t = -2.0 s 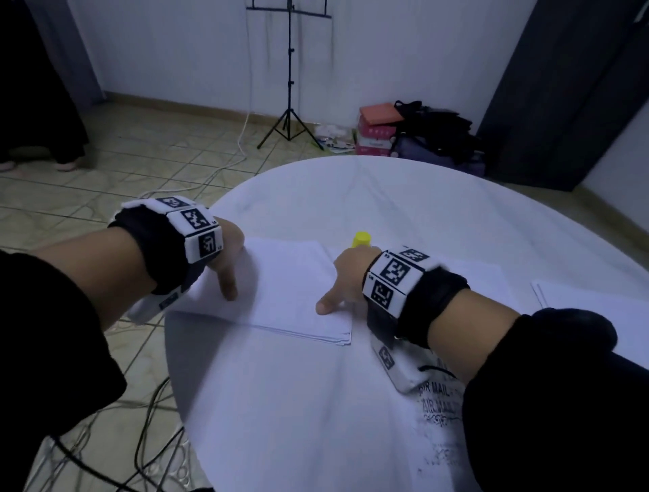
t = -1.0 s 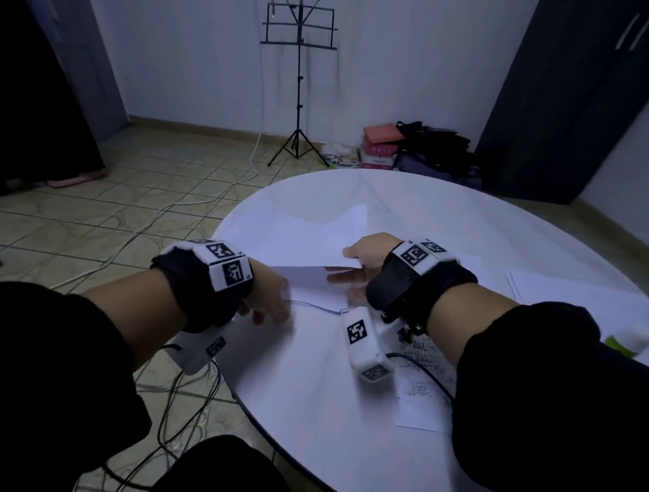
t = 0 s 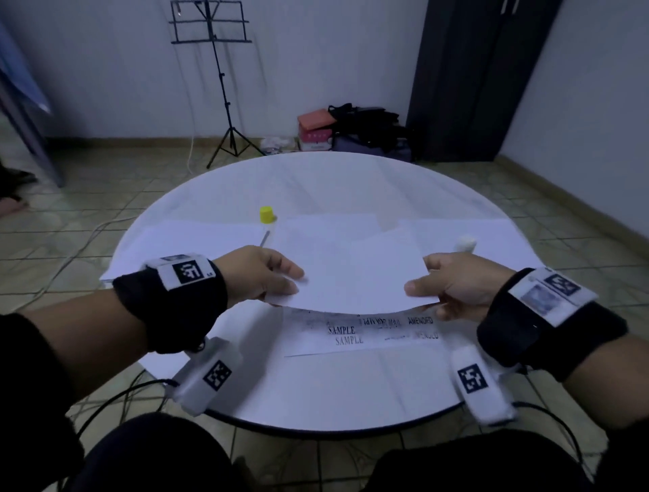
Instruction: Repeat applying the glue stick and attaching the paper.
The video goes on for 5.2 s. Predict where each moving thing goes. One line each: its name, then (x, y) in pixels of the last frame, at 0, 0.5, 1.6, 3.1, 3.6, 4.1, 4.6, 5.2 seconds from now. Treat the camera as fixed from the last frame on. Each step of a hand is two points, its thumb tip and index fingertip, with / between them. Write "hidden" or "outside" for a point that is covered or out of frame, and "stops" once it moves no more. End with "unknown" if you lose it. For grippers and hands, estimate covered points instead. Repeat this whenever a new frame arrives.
blank white paper sheet: (350, 268) (358, 301) (358, 305) (358, 308) (363, 327) (341, 313) (350, 312) (350, 312)
left hand: (294, 292)/(301, 276) (303, 335)/(305, 321) (305, 341)/(305, 326) (304, 341)/(292, 317) (417, 336)/(408, 285) (296, 356)/(298, 294) (296, 357)/(300, 290) (311, 337)/(301, 264)
right hand: (405, 292)/(400, 283) (415, 323)/(435, 312) (415, 330)/(435, 317) (423, 329)/(419, 297) (423, 333)/(424, 310) (382, 336)/(361, 321) (375, 326)/(363, 274) (433, 342)/(409, 299)

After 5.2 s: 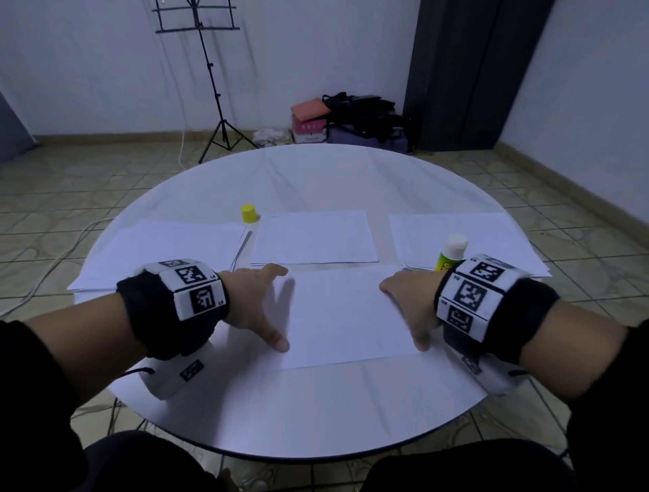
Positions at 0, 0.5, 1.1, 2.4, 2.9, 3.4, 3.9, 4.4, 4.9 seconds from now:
blank white paper sheet: (340, 317) (340, 317) (318, 245) (311, 214) stops
white paper sheet: (464, 241) (464, 241) (464, 241) (464, 241) (464, 241) (464, 241) (460, 234) (468, 235) (454, 229)
left hand: (289, 349)/(281, 267) (292, 308)/(283, 251) (250, 242)/(265, 217) (353, 288)/(332, 271) (408, 244)/(394, 222) (411, 253)/(404, 200) (416, 225)/(403, 180) (415, 243)/(425, 234) (395, 226)/(410, 219)
right hand: (421, 350)/(397, 303) (422, 341)/(379, 283) (359, 268)/(368, 260) (373, 308)/(399, 306) (503, 282)/(505, 285) (484, 259)/(491, 255) (461, 282)/(481, 275) (443, 265)/(481, 260) (468, 259)/(483, 249)

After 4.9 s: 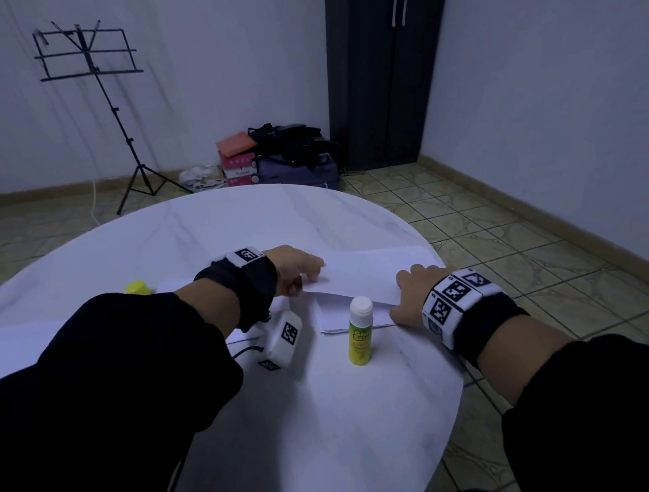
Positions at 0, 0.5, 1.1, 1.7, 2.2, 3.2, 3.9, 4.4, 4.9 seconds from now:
white paper sheet: (370, 275) (278, 304) (246, 385) (245, 406) stops
yellow glue stick: (360, 331) (360, 331) (309, 333) (135, 362) (177, 361) outside (293, 377) (301, 379) (344, 335)
left hand: (309, 280)/(325, 270) (215, 330)/(226, 297) (155, 436)/(165, 372) outside/(169, 439) outside/(174, 428) outside/(166, 382) outside/(178, 401) outside/(198, 388) outside/(188, 390)
right hand: (389, 304)/(405, 288) (375, 355)/(373, 298) (306, 337)/(323, 341) (131, 352)/(170, 339) (182, 350)/(203, 341) (109, 469)/(121, 472) (286, 381)/(304, 378) (287, 383)/(312, 380) (346, 353)/(348, 348)

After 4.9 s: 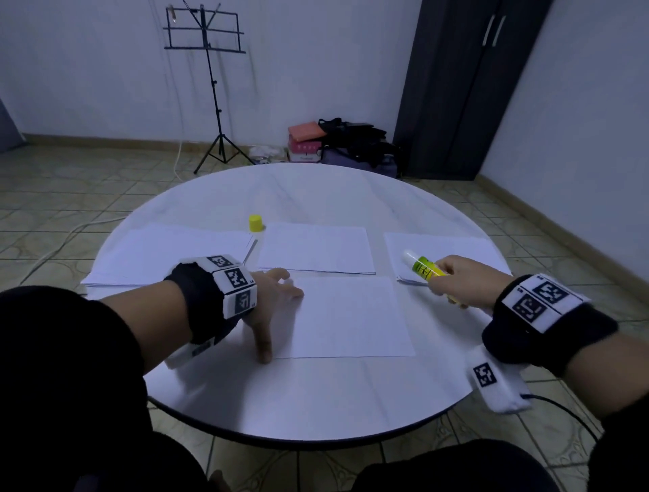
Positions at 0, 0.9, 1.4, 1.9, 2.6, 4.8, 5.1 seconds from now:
left hand: (265, 360)/(300, 292) (253, 326)/(261, 262) (168, 273)/(161, 256) (166, 278)/(149, 262) (165, 280)/(150, 262) (161, 281)/(143, 270) (156, 275)/(149, 255)
right hand: (428, 288)/(431, 285) (348, 312)/(381, 312) (216, 256)/(249, 252) (218, 264)/(241, 251) (217, 266)/(240, 253) (211, 235)/(211, 240) (201, 249)/(210, 254)

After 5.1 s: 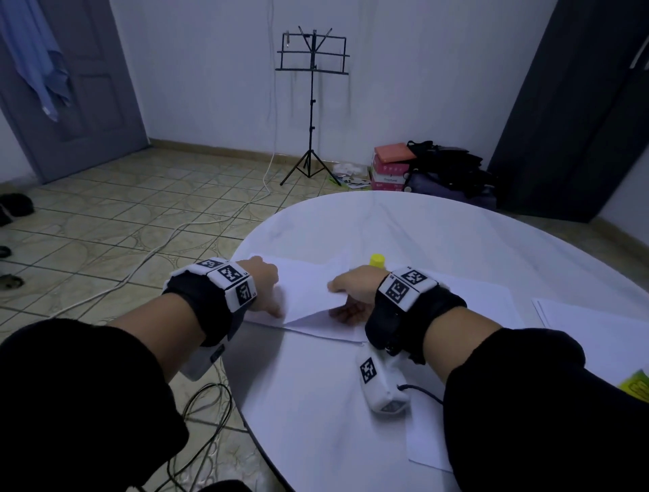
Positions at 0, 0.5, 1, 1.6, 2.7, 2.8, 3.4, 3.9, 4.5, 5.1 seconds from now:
blank white paper sheet: (304, 289) (300, 281) (380, 279) (518, 311) (516, 421) stops
left hand: (279, 312)/(270, 285) (308, 336)/(306, 315) (307, 313)/(294, 310) (399, 305)/(386, 269) (415, 423)/(432, 410) (416, 425)/(431, 412) (426, 432)/(432, 415) stops
right hand: (327, 290)/(337, 298) (335, 284)/(340, 291) (445, 271)/(436, 284) (596, 332)/(577, 353) (589, 475)/(646, 485) (591, 475)/(644, 483) (594, 478)/(627, 475) (600, 482)/(645, 472) stops

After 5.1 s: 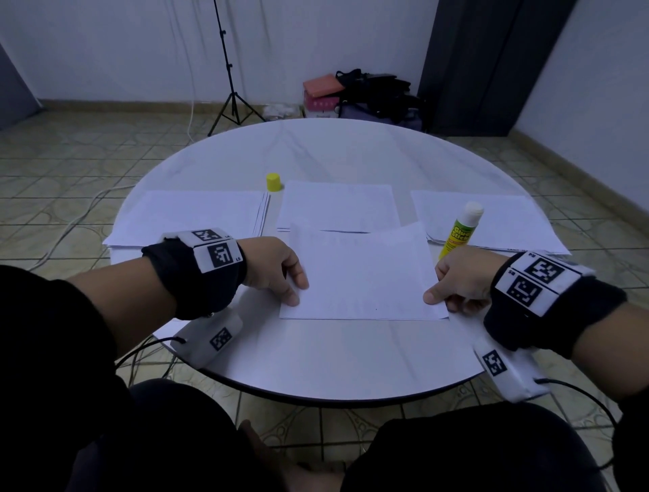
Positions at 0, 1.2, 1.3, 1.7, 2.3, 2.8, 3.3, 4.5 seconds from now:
blank white paper sheet: (360, 274) (362, 279) (364, 277) (374, 280) (354, 285) (354, 285) (354, 285) (340, 239)
left hand: (299, 300)/(304, 285) (298, 299)/(304, 268) (323, 290)/(308, 262) (402, 314)/(391, 268) (293, 321)/(297, 263) (281, 323)/(296, 256) (279, 329)/(296, 241) (270, 250)/(288, 218)
right hand: (427, 302)/(449, 285) (423, 300)/(418, 265) (424, 300)/(418, 266) (423, 300)/(420, 265) (383, 294)/(373, 258) (390, 322)/(358, 261) (431, 332)/(397, 261) (396, 262)/(399, 257)

